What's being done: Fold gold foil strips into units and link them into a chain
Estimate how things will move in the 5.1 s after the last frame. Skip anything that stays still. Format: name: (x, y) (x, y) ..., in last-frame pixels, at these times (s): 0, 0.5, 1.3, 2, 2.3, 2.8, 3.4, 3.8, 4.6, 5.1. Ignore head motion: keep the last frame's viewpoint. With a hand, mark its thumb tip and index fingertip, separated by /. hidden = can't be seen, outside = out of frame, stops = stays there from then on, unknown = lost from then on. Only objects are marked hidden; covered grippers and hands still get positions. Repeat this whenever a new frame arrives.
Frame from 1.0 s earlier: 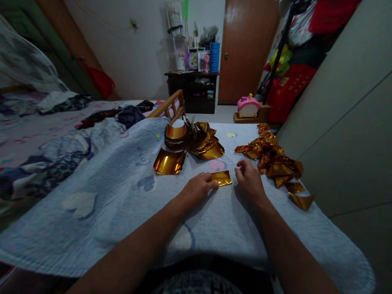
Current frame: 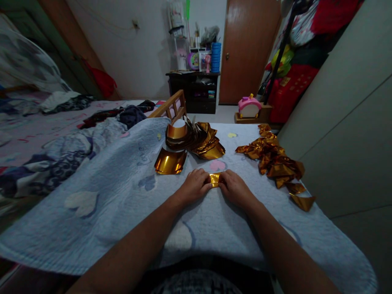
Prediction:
gold foil sheet with white back: (214, 180) (214, 179) (218, 180) (218, 180) (217, 177) (215, 179) (216, 181) (215, 174) (215, 170) (221, 174)
left hand: (212, 184)/(209, 185) (210, 184)/(208, 183) (209, 186)/(211, 184) (215, 191)/(216, 185) (214, 186)/(215, 183) (214, 182)/(216, 182) (210, 176)/(211, 179) (208, 172)/(208, 175) (209, 172)/(205, 173) (210, 180)/(211, 180)
right hand: (221, 183)/(219, 183) (215, 182)/(218, 179) (230, 180)/(232, 166) (222, 187)/(220, 184) (221, 181)/(220, 182) (215, 182)/(213, 183) (225, 174)/(222, 178) (232, 167)/(229, 173) (226, 170)/(229, 171) (225, 173)/(221, 171)

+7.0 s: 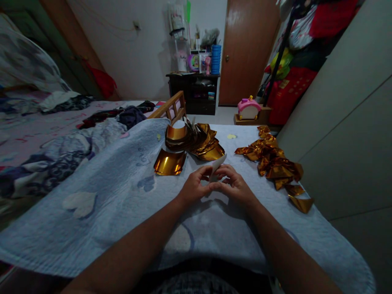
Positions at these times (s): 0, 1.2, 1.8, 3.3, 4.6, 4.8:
left hand: (221, 184)/(218, 170) (206, 170)/(202, 163) (209, 175)/(212, 168) (206, 168)/(215, 169) (213, 175)/(213, 172) (213, 175)/(211, 172)
right hand: (215, 184)/(213, 177) (226, 171)/(230, 165) (228, 173)/(223, 171) (222, 174)/(222, 175) stops

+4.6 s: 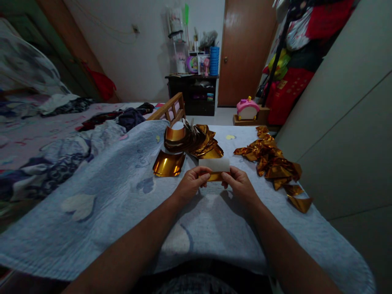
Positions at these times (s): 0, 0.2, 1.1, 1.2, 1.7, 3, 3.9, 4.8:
gold foil sheet with white back: (214, 171) (214, 171) (214, 172) (214, 172) (214, 173) (213, 172) (212, 181) (215, 182)
left hand: (212, 176)/(212, 173) (212, 176)/(210, 173) (212, 177)/(208, 176) (213, 177)/(208, 176) (213, 177)/(206, 173) (215, 178)/(213, 171) (206, 182)/(204, 169) (214, 190)/(219, 189)
right hand: (221, 174)/(219, 175) (221, 174)/(220, 177) (221, 174)/(222, 180) (221, 174)/(222, 181) (220, 174)/(220, 180) (220, 174)/(219, 179) (219, 181)/(222, 183) (221, 182)/(216, 180)

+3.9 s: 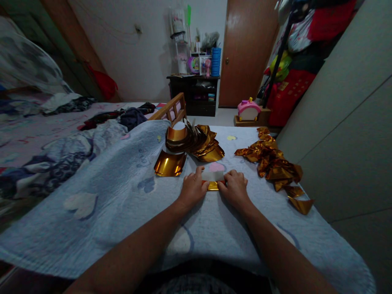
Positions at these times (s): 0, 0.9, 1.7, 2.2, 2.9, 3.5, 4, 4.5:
left hand: (207, 182)/(205, 169) (215, 190)/(220, 189) (205, 187)/(205, 186) (204, 188)/(205, 188) (202, 188)/(205, 189) (202, 189)/(205, 189) (195, 192)/(203, 188) (209, 181)/(210, 183)
right hand: (220, 182)/(222, 183) (222, 183)/(217, 180) (208, 186)/(215, 183) (213, 186)/(214, 176) (230, 186)/(226, 171) (220, 190)/(218, 187) (225, 189)/(221, 190) (222, 187)/(220, 181)

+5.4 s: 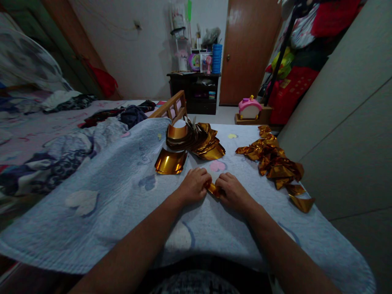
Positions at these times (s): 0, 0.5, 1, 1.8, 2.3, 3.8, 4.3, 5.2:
left hand: (204, 187)/(210, 186) (213, 197)/(213, 193) (214, 192)/(212, 193) (216, 190)/(212, 194) (215, 189)/(212, 193) (213, 194)/(218, 190) (212, 193)/(218, 190) (212, 195)/(216, 167)
right hand: (219, 191)/(216, 192) (219, 196)/(218, 196) (218, 189)/(220, 193) (220, 189)/(221, 193) (220, 188)/(221, 193) (217, 189)/(219, 181) (225, 191)/(218, 180) (219, 191)/(221, 182)

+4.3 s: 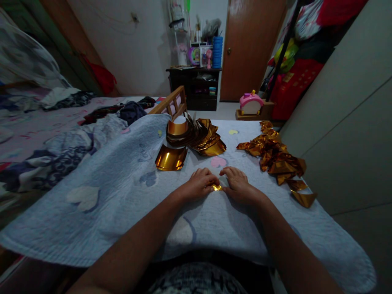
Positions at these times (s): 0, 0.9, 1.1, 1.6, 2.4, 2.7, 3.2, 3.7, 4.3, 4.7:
gold foil sheet with white back: (217, 186) (214, 179) (214, 178) (216, 173) (221, 172) (220, 175) (220, 178) (217, 183) stops
left hand: (213, 189)/(219, 186) (213, 191)/(216, 164) (213, 185)/(216, 161) (212, 172)/(210, 160) (209, 182)/(219, 180) (211, 184)/(218, 184) (213, 188)/(217, 190) (212, 189)/(214, 190) (211, 190)/(211, 189) (210, 188)/(210, 190)
right hand: (226, 187)/(219, 177) (220, 187)/(222, 179) (219, 187)/(220, 173) (221, 180)/(223, 174) (228, 170)/(233, 163) (226, 172)/(228, 163) (226, 174)/(226, 165) (225, 184)/(219, 185) (218, 188)/(216, 189) (217, 188)/(217, 188)

